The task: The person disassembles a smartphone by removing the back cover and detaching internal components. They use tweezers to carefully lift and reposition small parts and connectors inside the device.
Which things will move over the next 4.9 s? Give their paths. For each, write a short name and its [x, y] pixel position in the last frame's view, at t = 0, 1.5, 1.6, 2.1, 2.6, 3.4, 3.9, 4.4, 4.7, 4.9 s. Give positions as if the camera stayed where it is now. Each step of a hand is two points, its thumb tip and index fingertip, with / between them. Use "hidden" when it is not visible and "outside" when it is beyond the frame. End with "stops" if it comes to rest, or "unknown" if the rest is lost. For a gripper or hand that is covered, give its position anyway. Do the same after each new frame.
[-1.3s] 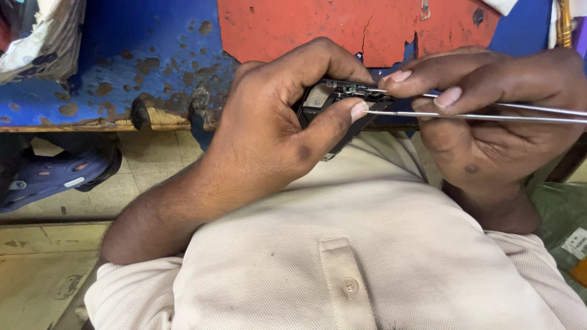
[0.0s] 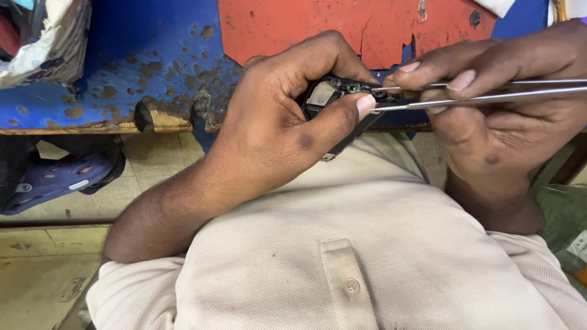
metal tweezers: [495, 93] [509, 89] [509, 88] [509, 90] [509, 92] [502, 95] [500, 100] [500, 99] [502, 92] [502, 92]
left hand: [370, 101]/[366, 92] [375, 112]/[355, 72] [373, 114]/[353, 74] [376, 114]/[356, 73] [380, 115]/[351, 81] [373, 112]/[353, 79] [372, 110]/[347, 81] [374, 112]/[345, 81] [372, 112]/[351, 73] [374, 110]/[354, 72]
right hand: [442, 103]/[451, 86] [437, 88]/[469, 72] [435, 87]/[467, 72] [435, 89]/[464, 77] [431, 88]/[458, 83] [429, 91]/[459, 77] [422, 96]/[454, 93] [421, 99]/[449, 87] [424, 93]/[460, 76] [424, 90]/[456, 80]

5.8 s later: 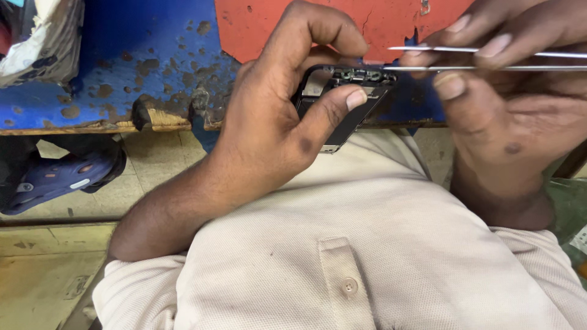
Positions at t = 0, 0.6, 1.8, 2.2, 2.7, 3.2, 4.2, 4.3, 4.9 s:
black smartphone screen assembly: [341, 105] [334, 107] [334, 105] [332, 104] [332, 108] [330, 115] [340, 113] stops
metal tweezers: [504, 60] [439, 116] [424, 141] [424, 141] [431, 148] [430, 162] [440, 156] [441, 154] [452, 140]
left hand: [356, 91]/[345, 54] [348, 80]/[343, 36] [312, 70]/[335, 37] [317, 69]/[337, 48] [319, 80]/[340, 66] [324, 85]/[337, 77] [332, 87]/[340, 76] [335, 85]/[341, 72] [336, 78]/[340, 67]
right hand: [446, 69]/[478, 52] [373, 96]/[391, 42] [368, 98]/[384, 77] [361, 94]/[382, 75] [369, 101]/[378, 81] [371, 107]/[371, 91] [376, 112]/[375, 81] [376, 112]/[380, 82] [370, 97]/[388, 74]

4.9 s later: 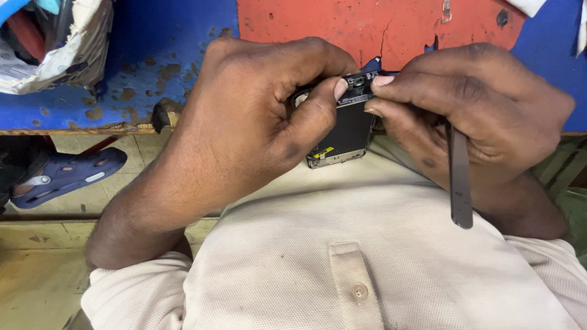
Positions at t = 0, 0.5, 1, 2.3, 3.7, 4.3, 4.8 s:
black smartphone screen assembly: [343, 119] [343, 118] [341, 120] [332, 120] [329, 123] [330, 122] [306, 70]
metal tweezers: [458, 151] [458, 150] [462, 155] [525, 80] [432, 37] [413, 56] [541, 11]
left hand: [340, 87]/[344, 76] [343, 86]/[348, 74] [341, 86]/[354, 74] [327, 87]/[334, 75] [349, 111]/[335, 51] [351, 107]/[342, 38] [318, 52]/[294, 31]
right hand: [374, 106]/[393, 83] [373, 104]/[394, 82] [378, 105]/[396, 86] [418, 70]/[421, 58] [362, 78]/[376, 62] [371, 77]/[385, 64] [451, 24]/[452, 27]

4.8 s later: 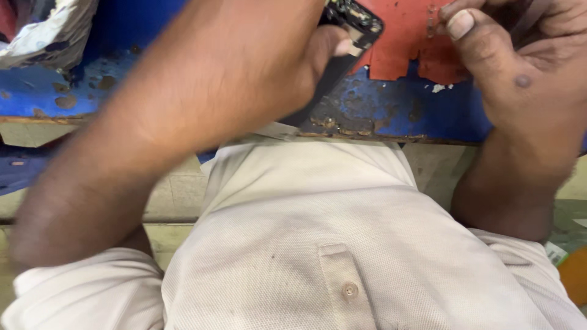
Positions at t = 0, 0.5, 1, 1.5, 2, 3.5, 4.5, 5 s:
black smartphone screen assembly: [321, 57] [328, 46] [335, 34] [336, 36] [329, 32] [342, 26] stops
metal tweezers: [530, 18] [519, 53] [502, 101] [474, 69] [476, 67] [472, 81] stops
right hand: [452, 26]/[452, 30] [458, 56]/[452, 63] [472, 70]/[458, 74] [439, 69]/[437, 70] [431, 66]/[435, 65] [417, 63]/[432, 54] [414, 67]/[429, 58] [414, 61]/[429, 55]

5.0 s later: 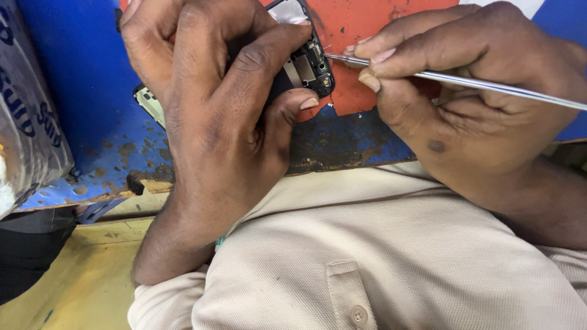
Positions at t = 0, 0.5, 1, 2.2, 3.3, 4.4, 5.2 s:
metal tweezers: [460, 81] [462, 85] [462, 84] [460, 84] [480, 83] [470, 95] [485, 83]
left hand: [311, 93]/[294, 41] [311, 97]/[297, 44] [311, 99]/[298, 43] [323, 102]/[303, 60] [296, 119]/[309, 86] [299, 112]/[304, 80] [292, 104]/[294, 61]
right hand: [379, 70]/[394, 60] [377, 77]/[394, 66] [376, 68]/[394, 56] [383, 75]/[396, 66] [408, 74]/[423, 70] [389, 73]/[404, 78] [404, 69]/[417, 66]

